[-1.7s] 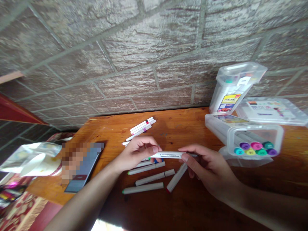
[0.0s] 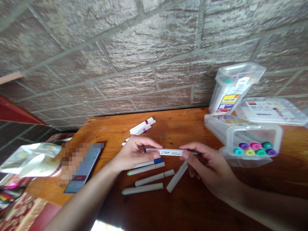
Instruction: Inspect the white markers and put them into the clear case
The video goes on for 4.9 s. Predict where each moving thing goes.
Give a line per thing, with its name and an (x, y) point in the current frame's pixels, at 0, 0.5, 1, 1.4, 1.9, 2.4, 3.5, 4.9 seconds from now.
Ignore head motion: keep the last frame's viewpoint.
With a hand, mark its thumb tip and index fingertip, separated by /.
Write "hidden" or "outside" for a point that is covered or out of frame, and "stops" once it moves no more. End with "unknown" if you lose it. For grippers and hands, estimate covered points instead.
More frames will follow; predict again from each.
left hand: (160, 156)/(163, 149) (159, 152)/(162, 149) (159, 157)/(163, 149) (155, 152)/(162, 147) (150, 151)/(161, 146) (154, 149)/(160, 146) (152, 152)/(161, 146) (152, 149)/(160, 146)

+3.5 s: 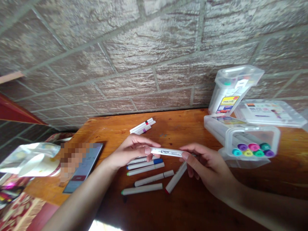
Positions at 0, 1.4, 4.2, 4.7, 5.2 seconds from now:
white marker with dark blue end and grey tip: (171, 153) (167, 153) (153, 142) (156, 144) (159, 142)
left hand: (152, 152)/(160, 147) (151, 149)/(160, 146) (142, 135)/(145, 133) (144, 137)/(147, 134) (146, 135)/(149, 135)

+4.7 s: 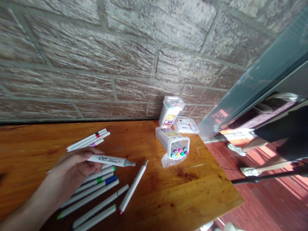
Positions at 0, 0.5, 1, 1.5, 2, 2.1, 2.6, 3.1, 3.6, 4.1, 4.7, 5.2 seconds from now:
white marker with dark blue end and grey tip: (111, 160) (114, 158) (113, 151) (115, 157) (115, 160) (119, 158) (119, 156) (119, 158) (120, 158) (121, 158) stops
left hand: (95, 156)/(98, 151) (98, 153)/(102, 152) (104, 150)/(104, 149) (102, 163)/(107, 156) (107, 164)/(108, 160) (109, 159)/(111, 157) (109, 156)/(113, 152) (107, 160)/(110, 156) (111, 161)/(112, 159) (109, 161)/(112, 158) (109, 164)/(113, 158) (110, 159)/(114, 156)

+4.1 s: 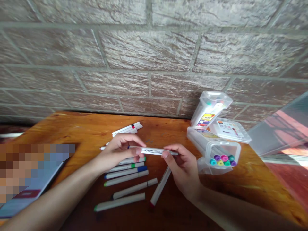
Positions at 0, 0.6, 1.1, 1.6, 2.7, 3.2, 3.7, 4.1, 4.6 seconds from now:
left hand: (143, 150)/(145, 148) (144, 153)/(147, 149) (144, 149)/(147, 147) (147, 151)/(148, 148) (145, 152)/(149, 147) (142, 152)/(150, 146) (140, 151)/(149, 145) (137, 152)/(149, 145) (135, 153)/(150, 146)
right hand: (164, 152)/(163, 151) (164, 151)/(164, 151) (164, 151)/(163, 151) (164, 150)/(164, 150) (164, 149)/(165, 150) (166, 147)/(166, 149) stops

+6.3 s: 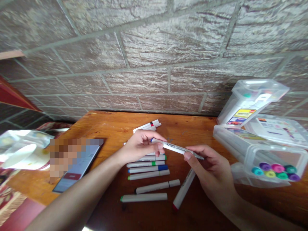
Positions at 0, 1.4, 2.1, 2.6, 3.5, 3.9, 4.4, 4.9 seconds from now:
left hand: (165, 147)/(167, 144) (165, 150)/(167, 146) (165, 150)/(167, 146) (165, 150)/(168, 146) (167, 152)/(167, 147) (167, 153)/(167, 148) (166, 153)/(168, 146) (161, 156)/(167, 148)

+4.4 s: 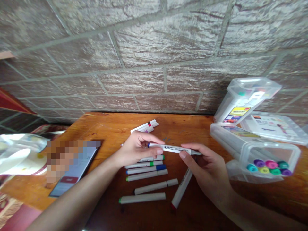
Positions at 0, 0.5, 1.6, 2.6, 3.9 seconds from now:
left hand: (163, 152)/(166, 146) (158, 156)/(165, 148) (149, 154)/(163, 147) (161, 146)/(163, 142) (162, 152)/(161, 148)
right hand: (180, 151)/(180, 146) (180, 154)/(179, 150) (182, 153)/(180, 151) (180, 151)/(179, 155) (178, 154)/(178, 153)

